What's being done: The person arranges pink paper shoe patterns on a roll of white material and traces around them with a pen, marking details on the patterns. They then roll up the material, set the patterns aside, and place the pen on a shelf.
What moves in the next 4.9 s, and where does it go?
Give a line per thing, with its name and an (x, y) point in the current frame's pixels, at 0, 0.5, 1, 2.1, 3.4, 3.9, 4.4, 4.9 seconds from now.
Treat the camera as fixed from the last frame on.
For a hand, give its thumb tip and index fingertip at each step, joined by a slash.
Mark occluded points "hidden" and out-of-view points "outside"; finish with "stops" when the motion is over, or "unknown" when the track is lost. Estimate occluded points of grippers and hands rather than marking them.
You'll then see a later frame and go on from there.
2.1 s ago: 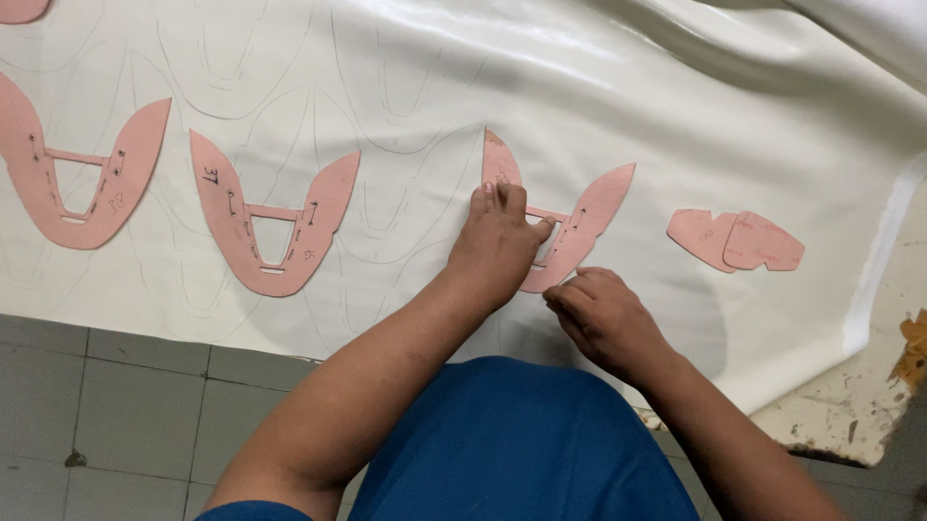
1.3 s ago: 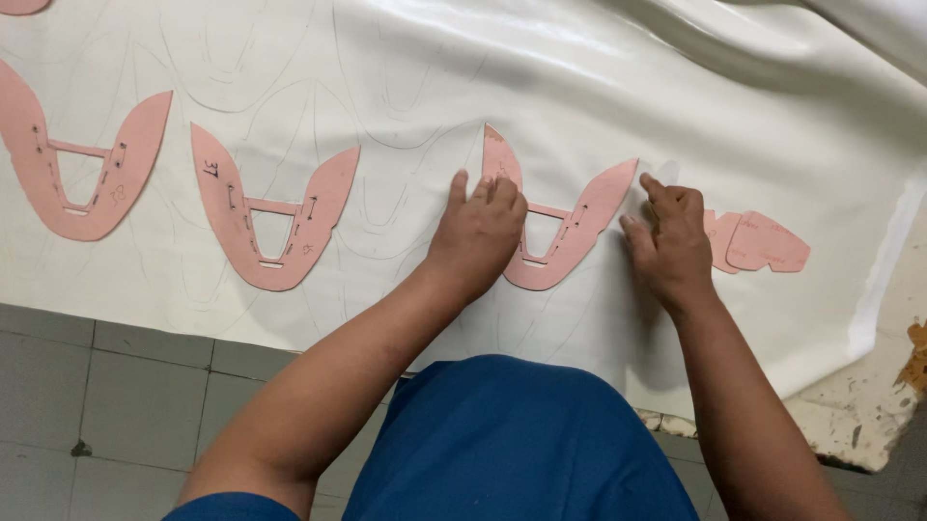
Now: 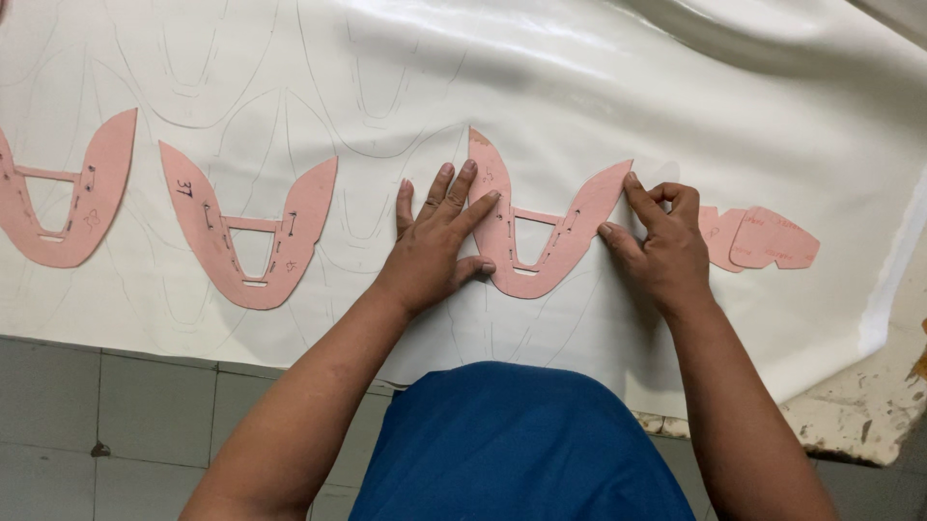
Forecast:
pink U-shaped shoe pattern marked 36: (542, 219) (540, 220) (540, 221) (540, 223) (553, 197) (551, 197) (553, 212) (548, 211)
thin yellow pen: hidden hidden hidden (660, 209) hidden hidden (603, 207) (564, 234)
left hand: (493, 275)/(496, 197) (491, 278)/(494, 198) (490, 278)/(493, 199) (491, 277)/(491, 199) (567, 220)/(547, 185) (550, 241)/(544, 199) (508, 240)/(509, 211) (502, 239)/(505, 203)
right hand: (602, 232)/(628, 180) (601, 233)/(626, 181) (600, 234)/(624, 184) (599, 235)/(623, 186) (506, 260)/(503, 261) (504, 174)/(492, 151) (595, 202)/(604, 203) (557, 238)/(548, 225)

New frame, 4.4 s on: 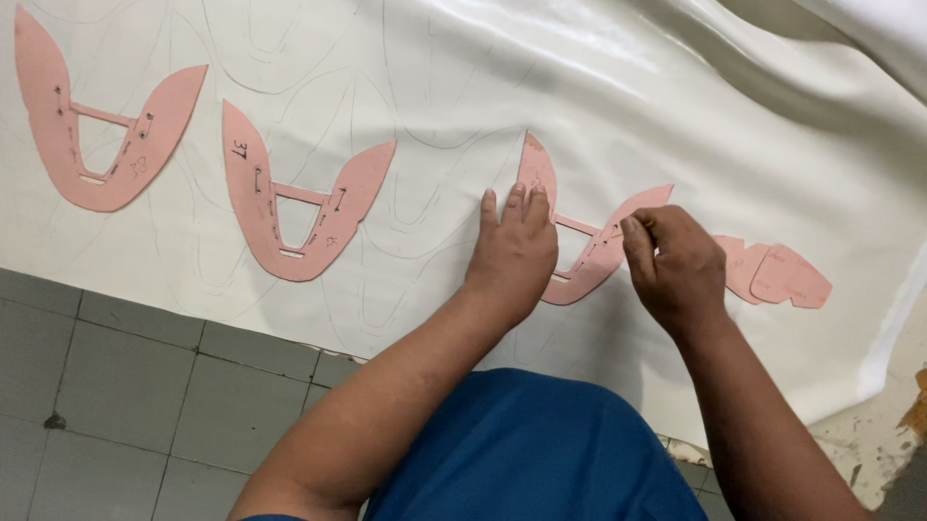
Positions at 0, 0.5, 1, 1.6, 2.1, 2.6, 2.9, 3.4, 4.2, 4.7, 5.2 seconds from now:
thin yellow pen: (632, 227) (590, 249) (551, 259) (553, 274) (571, 286) (604, 280) (599, 267) (615, 251) (634, 251) (593, 230) (566, 219)
left hand: (532, 248)/(535, 221) (526, 247)/(534, 212) (528, 256)/(534, 214) (522, 251)/(531, 218) (520, 250)/(528, 225) (519, 250)/(528, 221) (520, 249)/(528, 221) (516, 252)/(528, 224) (516, 256)/(527, 225) (519, 274)/(527, 224) (520, 272)/(524, 226)
right hand: (626, 221)/(633, 224) (583, 251)/(574, 238) (551, 264)/(551, 251) (560, 285)/(555, 272) (574, 298)/(572, 289) (598, 281)/(595, 272) (598, 272)/(598, 265) (615, 251)/(615, 245) (632, 247)/(628, 241) (593, 232)/(588, 223) (562, 221)/(558, 214)

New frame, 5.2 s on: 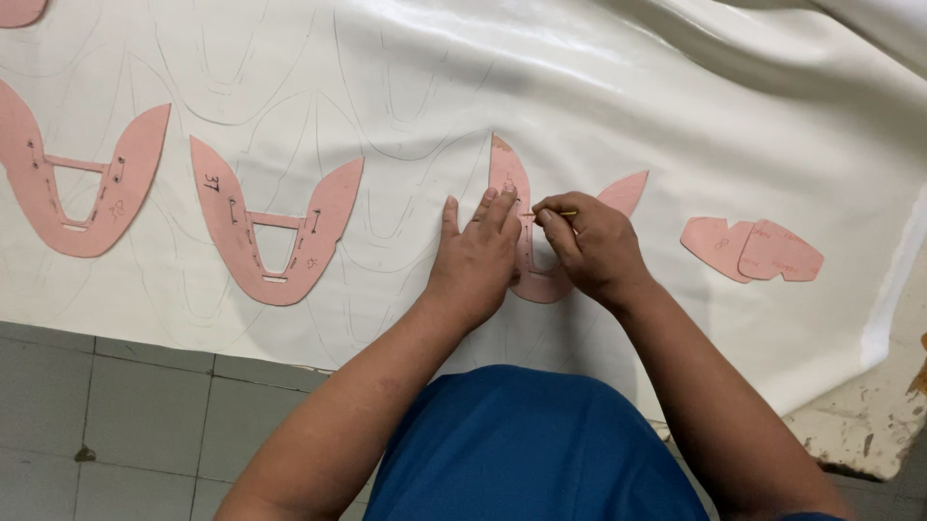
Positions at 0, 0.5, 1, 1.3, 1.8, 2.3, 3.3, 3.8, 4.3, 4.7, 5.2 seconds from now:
pink U-shaped shoe pattern marked 36: (555, 223) (552, 222) (552, 222) (551, 237) (582, 320) (586, 325) (449, 322) (440, 292) (517, 237) (573, 135) (569, 133)
thin yellow pen: (549, 213) (548, 227) (527, 228) hidden hidden hidden (556, 239) (593, 228) (618, 205) (661, 131) (673, 126)
left hand: (511, 269)/(510, 223) (508, 268)/(509, 214) (508, 269)/(510, 210) (515, 290)/(511, 236) (483, 313)/(476, 261) (524, 348)/(519, 293) (395, 313)/(395, 302) (378, 292)/(392, 280) (534, 257)/(550, 261) (510, 162)/(510, 109) (518, 161)/(511, 105)
right hand: (545, 215)/(542, 208) (546, 229)/(540, 223) (533, 234)/(530, 227) (584, 230)/(576, 210) (592, 372)/(606, 319) (591, 344)/(604, 331) (539, 243)/(531, 231) (582, 232)/(567, 223) (588, 224)/(580, 214) (626, 144)/(644, 155) (640, 143)/(663, 102)

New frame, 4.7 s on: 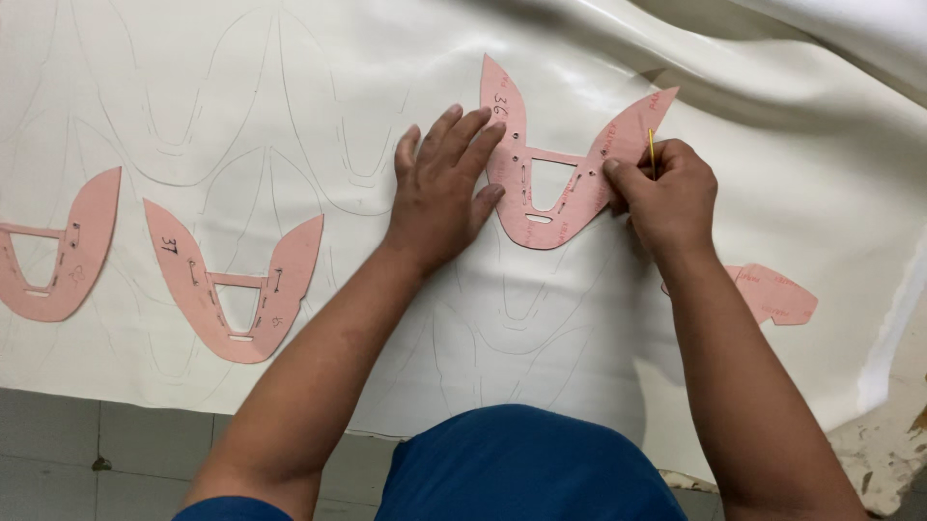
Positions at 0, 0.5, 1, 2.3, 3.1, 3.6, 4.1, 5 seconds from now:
thin yellow pen: (652, 152) (667, 142) (663, 141) (660, 145) (658, 147) (656, 144) (654, 144) (523, 122)
left hand: (492, 188)/(490, 134) (500, 187)/(492, 128) (495, 185)/(491, 129) (493, 188)/(485, 129) (493, 191)/(485, 131) (511, 232)/(483, 122) (514, 235)/(486, 121) (546, 207)/(547, 150)
right hand: (614, 166)/(634, 176) (631, 161)/(656, 117) (629, 165)/(654, 112) (626, 170)/(649, 116) (624, 171)/(648, 118) (627, 170)/(649, 117) (628, 169)/(651, 117) (513, 132)/(508, 129)

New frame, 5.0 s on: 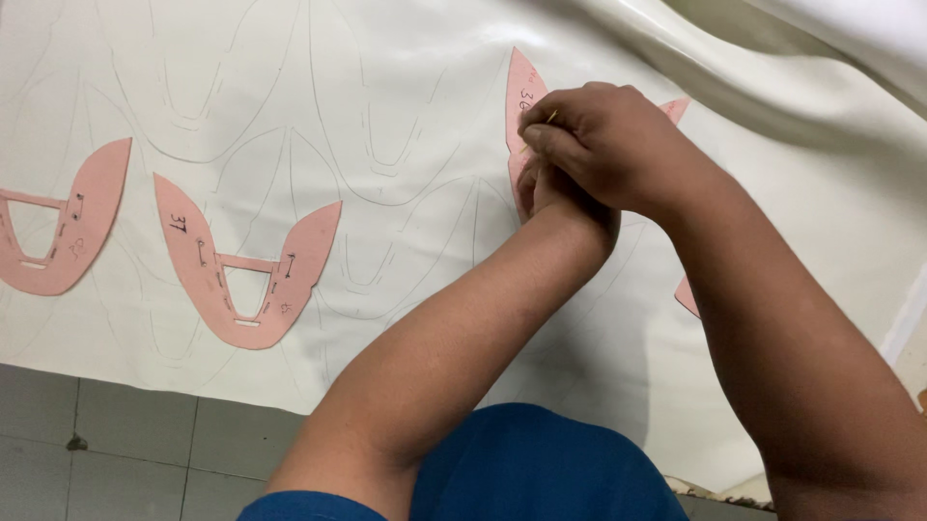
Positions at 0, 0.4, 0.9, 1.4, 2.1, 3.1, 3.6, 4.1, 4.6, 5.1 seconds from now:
thin yellow pen: (547, 120) (524, 152) (527, 46) (551, 44) (588, 148) (628, 166) (639, 156) (661, 122) (720, 95) (678, 179)
left hand: (558, 207)/(562, 150) (567, 216)/(575, 162) (561, 208)/(562, 152) (561, 178)/(536, 126) (522, 192)/(525, 163) (525, 198)/(539, 142) (534, 198)/(575, 152) (533, 201)/(590, 151) (526, 203)/(591, 151) (532, 196)/(595, 151)
right hand: (537, 129)/(530, 126) (522, 154)/(520, 162) (517, 36)/(517, 41) (543, 41)/(537, 40) (592, 152)/(585, 146) (624, 167)/(622, 161) (628, 159)/(620, 155) (653, 126)/(646, 126) (711, 97)/(707, 96) (663, 176)/(661, 167)

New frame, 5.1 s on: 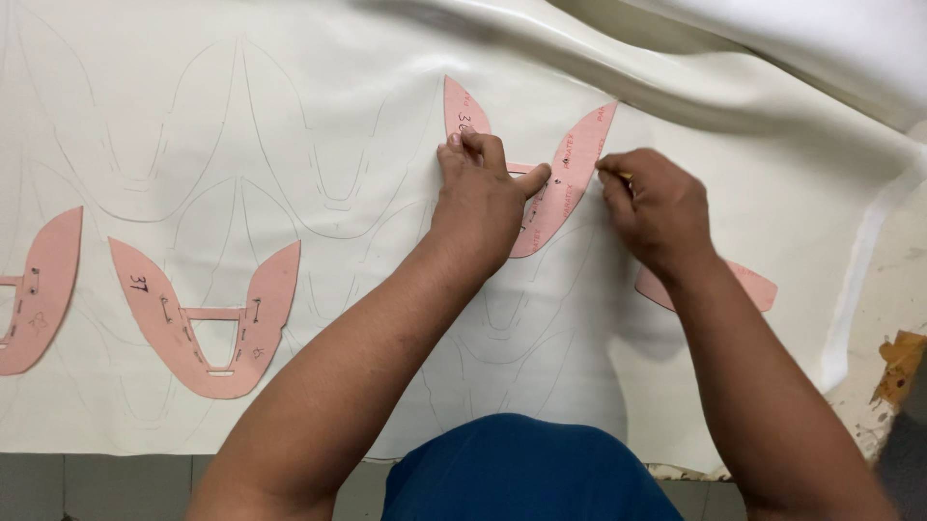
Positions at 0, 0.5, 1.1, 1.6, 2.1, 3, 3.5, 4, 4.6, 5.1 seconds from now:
thin yellow pen: (621, 177) (531, 257) (510, 239) (589, 172) (488, 200) (551, 195) (530, 227) (575, 203) (542, 221) hidden
left hand: (490, 210)/(543, 160) (480, 183)/(482, 158) (476, 195)/(477, 175) (501, 201)/(497, 158) (566, 176)/(542, 139) (490, 198)/(492, 176) (484, 206)/(490, 181) (476, 208)/(484, 187) (480, 209)/(484, 187) (485, 237)/(470, 148)
right hand: (607, 175)/(605, 168) (529, 266)/(524, 253) (500, 243)/(490, 232) (572, 176)/(563, 161) (482, 208)/(476, 208) (553, 188)/(546, 188) (535, 235)/(530, 227) (567, 207)/(561, 201) (547, 218)/(550, 213) (572, 198)/(607, 141)

